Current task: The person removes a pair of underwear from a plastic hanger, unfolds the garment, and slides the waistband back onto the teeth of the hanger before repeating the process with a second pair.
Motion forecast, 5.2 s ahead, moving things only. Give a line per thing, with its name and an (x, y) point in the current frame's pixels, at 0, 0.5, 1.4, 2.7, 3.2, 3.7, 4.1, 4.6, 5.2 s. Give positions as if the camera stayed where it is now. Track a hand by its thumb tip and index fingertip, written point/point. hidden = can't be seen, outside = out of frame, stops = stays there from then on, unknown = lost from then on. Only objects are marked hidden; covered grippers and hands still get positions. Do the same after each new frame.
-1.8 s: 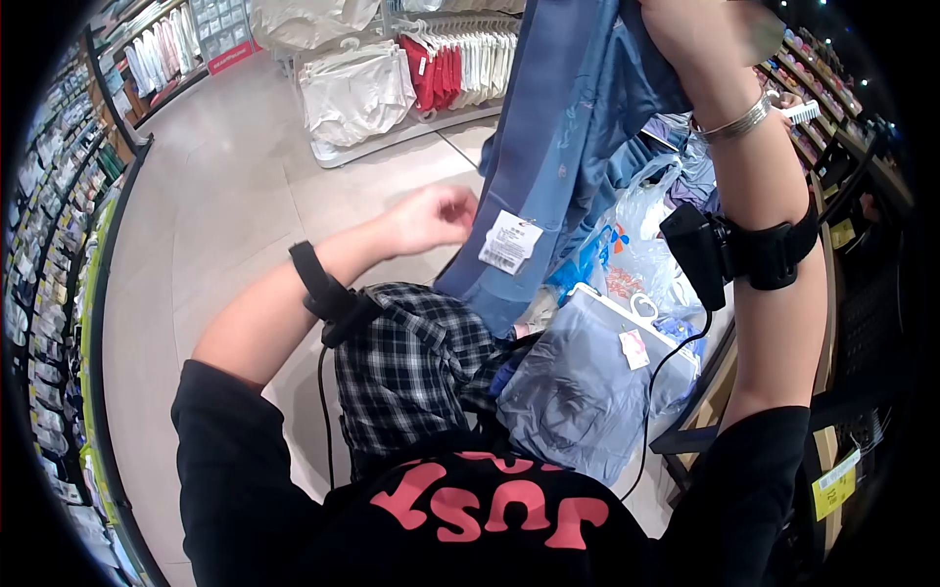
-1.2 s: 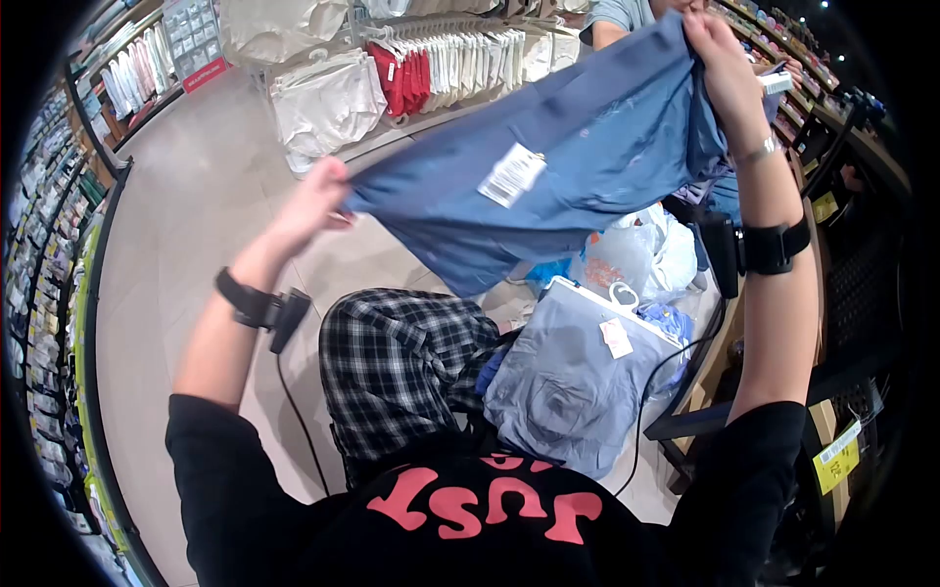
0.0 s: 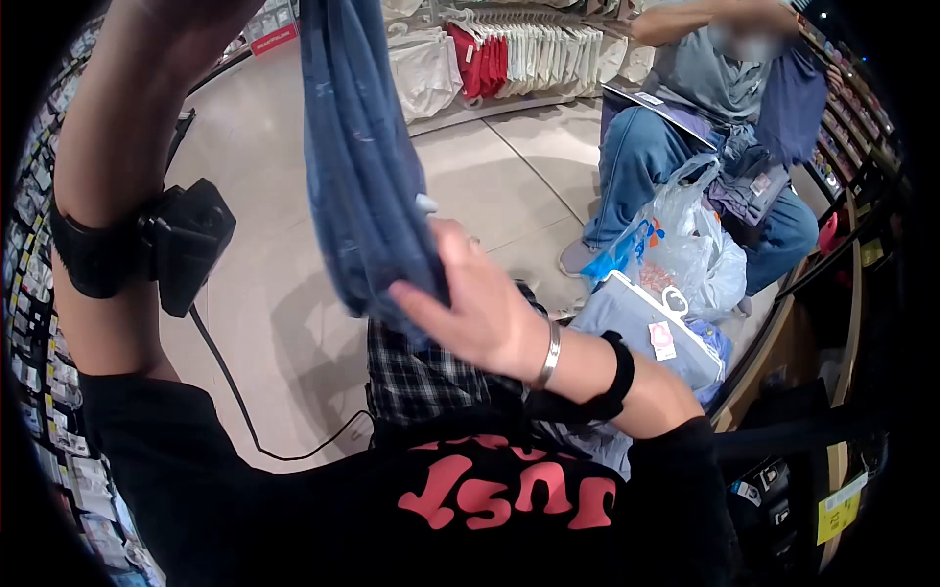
blue patterned boxer briefs: (364, 161) (379, 152) (432, 157) (456, 312) stops
white toothed plastic hanger: hidden hidden hidden hidden hidden (689, 230) (713, 224) (717, 217) (752, 221)
left hand: outside outside (125, 102)/(148, 88) (356, 242)/(362, 245) (357, 238)/(362, 239) (355, 237)/(360, 240) (355, 241)/(360, 243) (357, 250)/(362, 252) (356, 248)/(362, 251)
right hand: (401, 292)/(419, 222) (434, 231)/(451, 189) (726, 147)/(706, 129) (649, 276)/(650, 276) (642, 299)/(642, 294) (667, 233)/(670, 238) (714, 213)/(711, 212) (721, 200)/(715, 194) (745, 218)/(746, 214)

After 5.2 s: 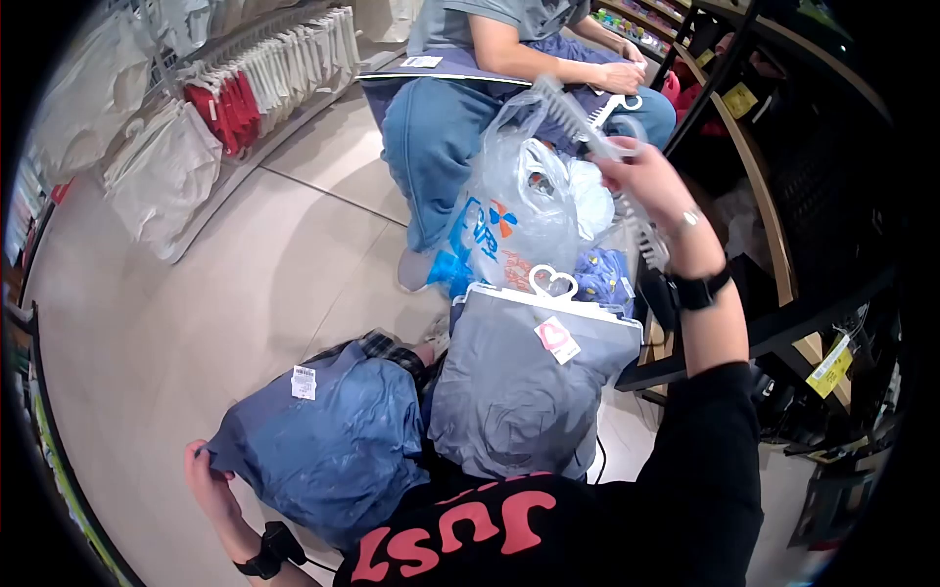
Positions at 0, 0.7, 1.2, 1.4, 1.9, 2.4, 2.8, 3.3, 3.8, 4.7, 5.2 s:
blue patterned boxer briefs: (332, 443) (294, 478) (267, 488) (273, 492) (265, 491) (267, 481) (268, 481) (264, 481) (288, 464) (201, 440) hidden
white toothed plastic hanger: (605, 158) (224, 410) (237, 411) (247, 414) (255, 424) (257, 417) (258, 419) (232, 399) (319, 280) (329, 175) (818, 227)
left hand: (200, 449)/(207, 446) (192, 444)/(180, 433) (192, 442)/(194, 436) (198, 444)/(202, 439) (183, 455)/(185, 448) (173, 448)/(177, 438) (188, 444)/(178, 443) (182, 448)/(181, 440) (185, 450)/(180, 455) (90, 467)/(87, 463) unknown
right hand: (596, 161)/(593, 151) (239, 425)/(236, 412) (247, 410)/(244, 396) (258, 412)/(256, 402) (268, 421)/(268, 411) (267, 411)/(268, 408) (266, 411)/(268, 410) (241, 421)/(234, 406) (307, 304)/(306, 286) (315, 234)/(315, 203) (752, 340)/(708, 181)

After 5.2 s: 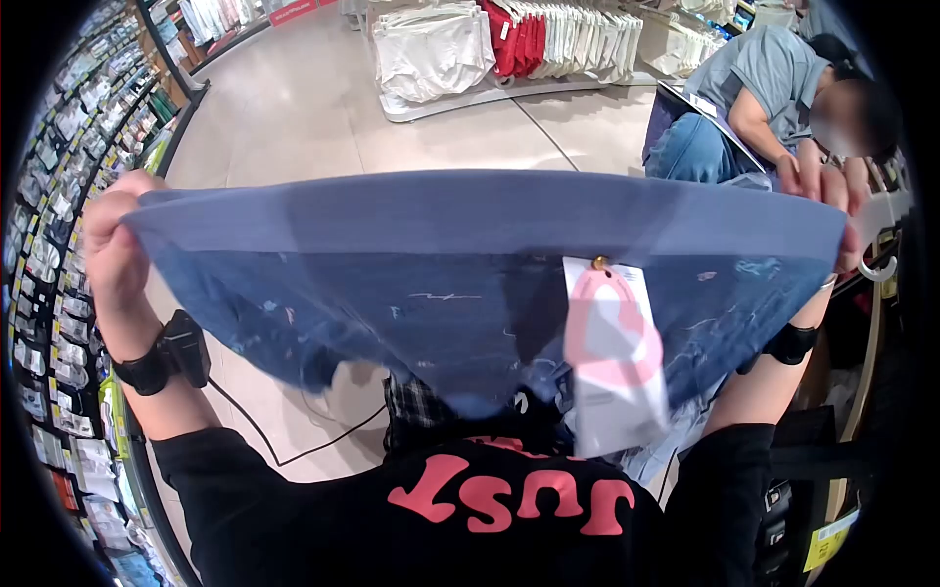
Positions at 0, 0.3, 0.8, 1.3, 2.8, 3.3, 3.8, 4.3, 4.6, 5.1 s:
blue patterned boxer briefs: (477, 286) (478, 342) (430, 320) (425, 327) (426, 324) (427, 324) (436, 324) (429, 322) stops
white toothed plastic hanger: (875, 227) (631, 200) (511, 223) (428, 284) (439, 297) (437, 302) (441, 313) (433, 321) stops
left hand: (132, 229)/(158, 228) (318, 247)/(325, 236) (342, 243)/(345, 242) (341, 261)/(338, 263) (359, 255)/(351, 250) (357, 254)/(354, 249) (360, 258)/(355, 253) (368, 261)/(360, 257) (375, 263)/(367, 258) (377, 262)/(370, 259)
right hand: (855, 251)/(849, 210) (615, 231)/(632, 221) (497, 241)/(493, 250) (422, 294)/(422, 314) (437, 309)/(437, 330) (432, 313)/(431, 333) (431, 325)/(436, 345) (504, 343)/(478, 324) (403, 270)/(388, 251) (408, 267)/(395, 255)

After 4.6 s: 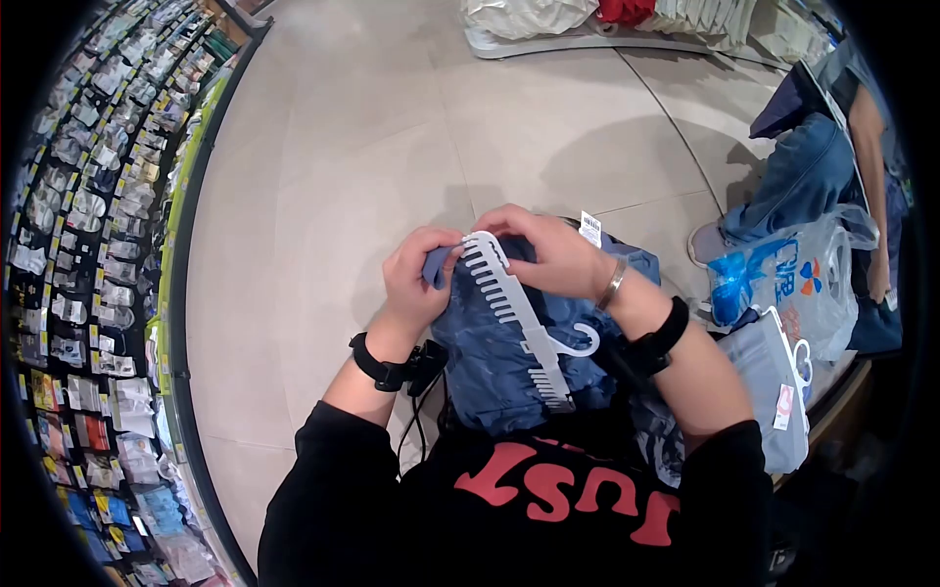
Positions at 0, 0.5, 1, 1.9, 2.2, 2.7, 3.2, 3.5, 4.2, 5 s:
blue patterned boxer briefs: (521, 330) (521, 328) (525, 329) (530, 337) (532, 341) (536, 349) (549, 351) (551, 357) (562, 353) (563, 351)
white toothed plastic hanger: (535, 332) (530, 332) (535, 336) (545, 345) (553, 350) (559, 345) (562, 354) (563, 361) (562, 355) (572, 347)
left hand: (462, 244)/(452, 238) (465, 244)/(455, 238) (467, 250)/(460, 244) (482, 263)/(474, 256) (480, 269)/(473, 264) (494, 265)/(486, 259) (503, 274)/(507, 268) (508, 293)/(515, 274) (559, 319)/(528, 274) (551, 292)/(547, 272)
right hand: (499, 259)/(482, 232) (505, 256)/(491, 240) (512, 253)/(506, 249) (531, 268)/(509, 254) (533, 275)/(503, 260) (515, 294)/(527, 262) (527, 290)/(550, 291) (522, 305)/(538, 303) (547, 287)/(553, 281) (586, 271)/(568, 277)

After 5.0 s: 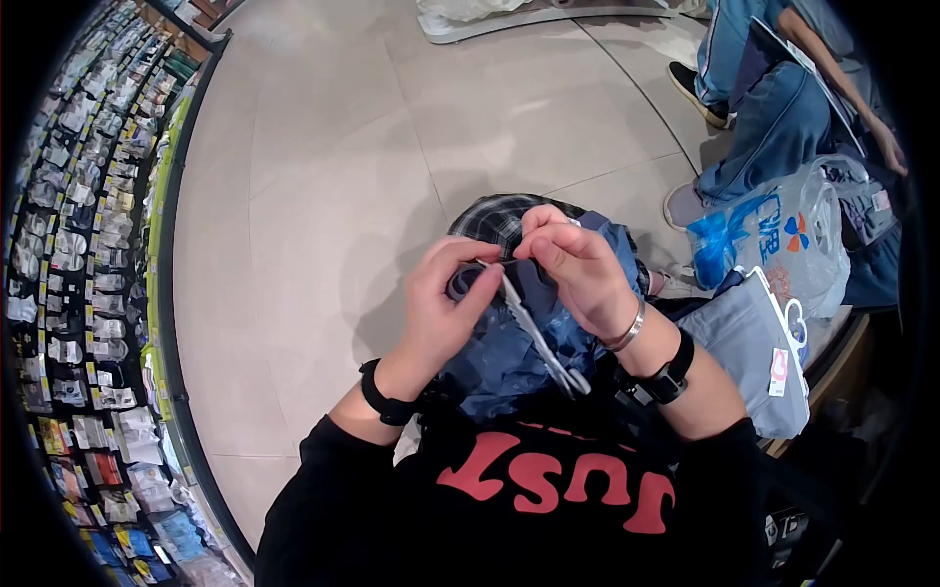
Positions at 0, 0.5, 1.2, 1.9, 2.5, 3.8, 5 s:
white toothed plastic hanger: (532, 330) (542, 326) (550, 333) (541, 344) (544, 330) (545, 332) (516, 317)
left hand: (502, 274)/(494, 254) (477, 244)/(476, 234) (495, 300)/(490, 318) (485, 271)/(459, 288) (425, 234)/(408, 237) (445, 275)/(467, 259) (454, 210)/(455, 204)
right hand: (534, 248)/(516, 257) (519, 260)/(521, 254) (523, 268)/(504, 286) (540, 266)/(491, 268) (565, 253)/(521, 242) (506, 302)/(520, 283) (494, 225)/(495, 208)

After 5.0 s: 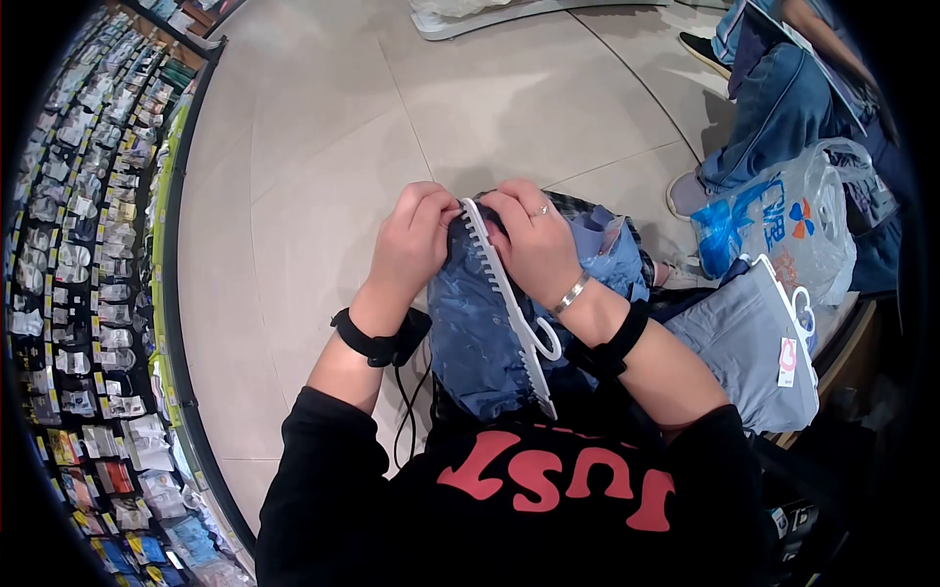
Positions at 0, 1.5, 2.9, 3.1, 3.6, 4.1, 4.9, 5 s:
blue patterned boxer briefs: (514, 316) (506, 312) (520, 307) (518, 315) (538, 316) stops
white toothed plastic hanger: (515, 313) (510, 316) (521, 302) (572, 286) (601, 284) (603, 292) (593, 317) (593, 312)
left hand: (449, 206)/(449, 200) (459, 213)/(461, 201) (453, 220)/(425, 195) (450, 232)/(458, 208) (477, 249)/(493, 229) (490, 264)/(499, 245) (488, 259)/(520, 244) (489, 260)/(521, 232)
right hand: (491, 220)/(490, 202) (499, 216)/(479, 206) (519, 344)/(521, 294) (574, 295)/(548, 293) (615, 290)/(580, 302) (611, 287)/(573, 306) (594, 322)/(561, 334) (593, 319)/(562, 327)

